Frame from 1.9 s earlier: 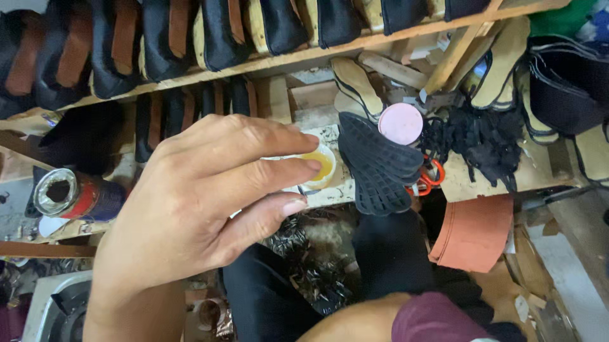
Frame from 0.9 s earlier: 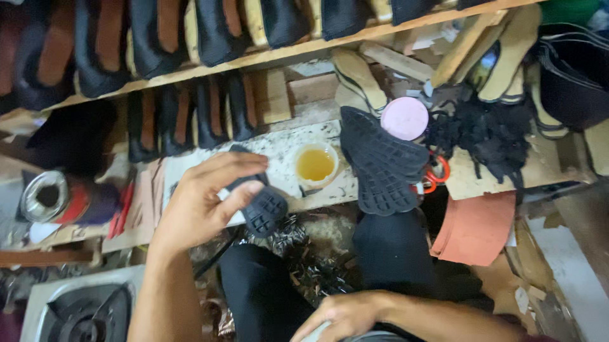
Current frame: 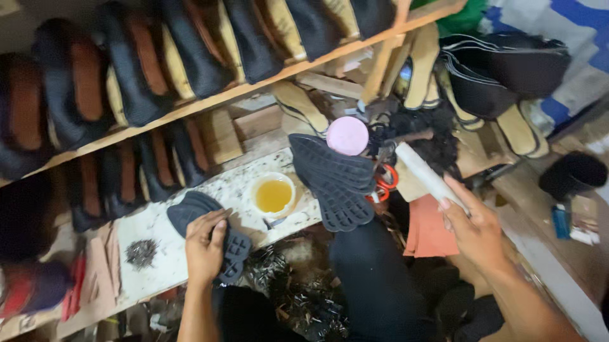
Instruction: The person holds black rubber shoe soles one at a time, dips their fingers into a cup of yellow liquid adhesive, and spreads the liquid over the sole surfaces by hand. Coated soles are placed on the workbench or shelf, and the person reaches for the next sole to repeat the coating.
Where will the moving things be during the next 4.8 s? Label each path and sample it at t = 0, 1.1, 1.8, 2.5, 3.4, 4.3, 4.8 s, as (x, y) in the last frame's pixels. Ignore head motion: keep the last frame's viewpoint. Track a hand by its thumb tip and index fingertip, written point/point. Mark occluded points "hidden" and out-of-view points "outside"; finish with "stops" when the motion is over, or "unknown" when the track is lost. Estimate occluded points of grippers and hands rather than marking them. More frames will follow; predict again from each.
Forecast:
white-handled hammer: (428, 177) (442, 177) (512, 148) (505, 158) (505, 158) hidden hidden
stack of black rubber soles: (333, 181) (333, 181) (333, 181) (334, 181) (310, 189) (285, 196) (285, 196)
metal pliers: hidden hidden hidden hidden (368, 178) (385, 169) (385, 170)
left hand: (222, 224)/(224, 217) (220, 226)/(223, 220) (218, 226)/(221, 221) (231, 221)/(230, 212) (338, 237)/(350, 223) (304, 261)/(300, 247) (258, 267)/(240, 254)
right hand: (445, 205)/(449, 179) (455, 204)/(465, 182) (512, 171)/(526, 158) (371, 185)/(371, 156) (338, 226)/(333, 194) (388, 177)/(388, 167) (300, 257)/(288, 238)

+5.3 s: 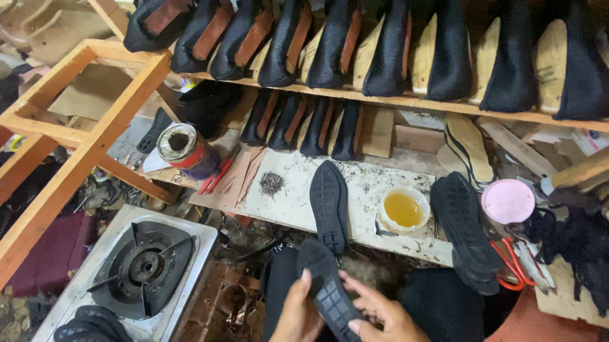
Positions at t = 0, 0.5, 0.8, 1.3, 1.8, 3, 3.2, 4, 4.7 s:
black rubber shoe sole: (328, 289) (331, 269) (322, 269) (325, 272) (329, 274) (360, 287) (357, 281) (357, 270) (351, 259)
left hand: (308, 273)/(328, 267) (329, 258)/(338, 261) (323, 260)/(332, 263) (324, 263)/(333, 264) (328, 264)/(335, 257) (361, 275)/(373, 255) (356, 262)/(364, 245) (358, 281)/(364, 254) (352, 270)/(357, 252)
right hand: (357, 320)/(352, 276) (386, 230)/(398, 201) (386, 233)/(399, 202) (398, 234)/(400, 197) (403, 233)/(409, 210) (404, 267)/(382, 254) (398, 292)/(383, 280) (393, 282)/(374, 266) (394, 291)/(380, 291)

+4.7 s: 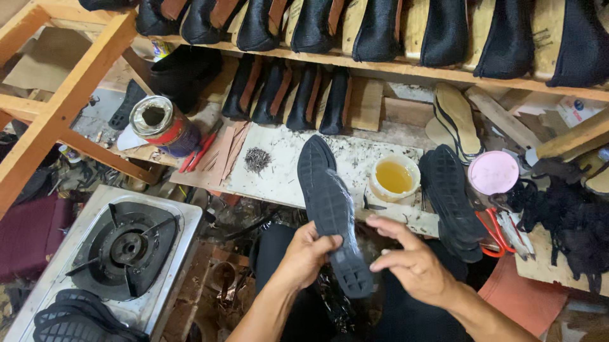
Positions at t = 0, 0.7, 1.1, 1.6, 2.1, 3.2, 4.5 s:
black rubber shoe sole: (340, 233) (333, 227) (337, 220) (337, 214) (367, 277) (345, 258) (338, 244)
left hand: (340, 244)/(345, 227) (332, 252)/(340, 219) (337, 244)/(344, 214) (346, 233)/(341, 206) (320, 255)/(351, 244) (345, 249)/(350, 219) (337, 257)/(346, 220)
right hand: (382, 262)/(369, 263) (377, 262)/(361, 258) (382, 256)/(366, 251) (373, 263)/(363, 249) (398, 236)/(398, 187) (376, 252)/(361, 231) (379, 256)/(362, 247)

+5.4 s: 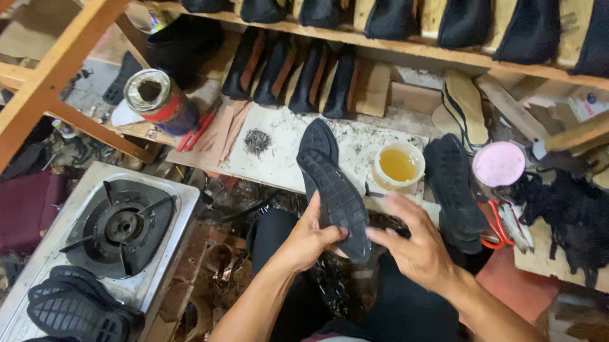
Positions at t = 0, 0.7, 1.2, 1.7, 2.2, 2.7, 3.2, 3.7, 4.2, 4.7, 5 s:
black rubber shoe sole: (336, 204) (330, 205) (326, 262) (323, 256) (334, 259) (334, 240) (337, 246) (306, 236) (250, 110) (248, 60) (245, 64)
left hand: (343, 230)/(334, 180) (345, 253)/(338, 205) (282, 235)/(339, 223) (273, 232)/(330, 210) (282, 229)/(343, 212) (282, 213)/(337, 194) (278, 219)/(340, 198) (260, 206)/(305, 194) (193, 94)/(217, 74) outside (234, 41)/(214, 27)
right hand: (386, 238)/(367, 232) (377, 233)/(380, 191) (374, 193)/(383, 169) (394, 212)/(383, 207) (361, 236)/(350, 216) (338, 285)/(330, 258) (360, 238)/(357, 216) (390, 259)/(384, 244) (365, 269)/(366, 255) (355, 251)/(352, 239) (357, 252)/(352, 237)

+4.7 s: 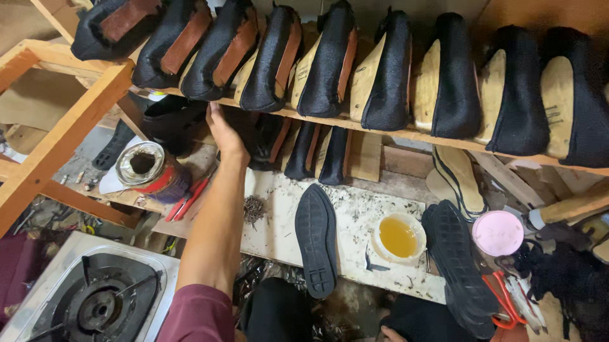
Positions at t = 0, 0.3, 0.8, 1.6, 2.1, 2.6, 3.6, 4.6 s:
black rubber shoe sole: (316, 238) (316, 238) (318, 241) (320, 327) outside outside (346, 321) (340, 307)
left hand: (195, 76)/(204, 65) (232, 118)/(212, 103) (320, 234)/(292, 200) (312, 303)/(322, 295) (338, 314)/(352, 293) (345, 331)/(361, 306) (345, 334)/(355, 300) (336, 323)/(340, 283)
right hand: (357, 326)/(352, 310) (360, 327)/(352, 308) outside/(368, 333) (388, 258)/(399, 240) (380, 341)/(367, 315) (395, 319)/(372, 311) (382, 326)/(361, 312) (388, 264)/(392, 230)

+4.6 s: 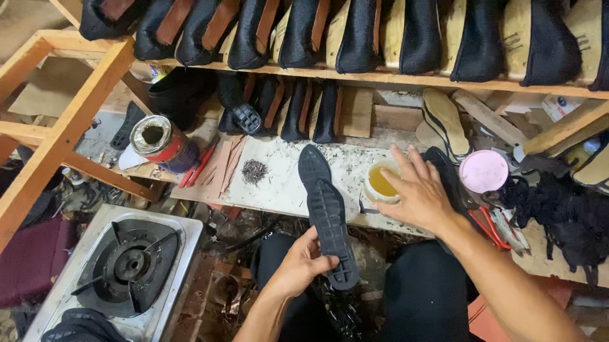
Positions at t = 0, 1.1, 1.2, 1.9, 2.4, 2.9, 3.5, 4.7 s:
black rubber shoe sole: (332, 234) (333, 219) (331, 218) (366, 273) (333, 260) (345, 262) (342, 255) (332, 236)
left hand: (336, 260)/(338, 228) (339, 233)/(336, 205) (343, 231)/(337, 202) (351, 281)/(360, 245) (332, 263)/(333, 229) (339, 255)/(349, 220) (340, 249)/(343, 220) (338, 257)/(335, 212)
right hand: (382, 209)/(385, 178) (374, 257)/(356, 253) (375, 261)/(354, 256) (373, 246)/(364, 204) (385, 207)/(393, 190) (374, 257)/(348, 244) (377, 266)/(359, 264) (373, 257)/(349, 246)

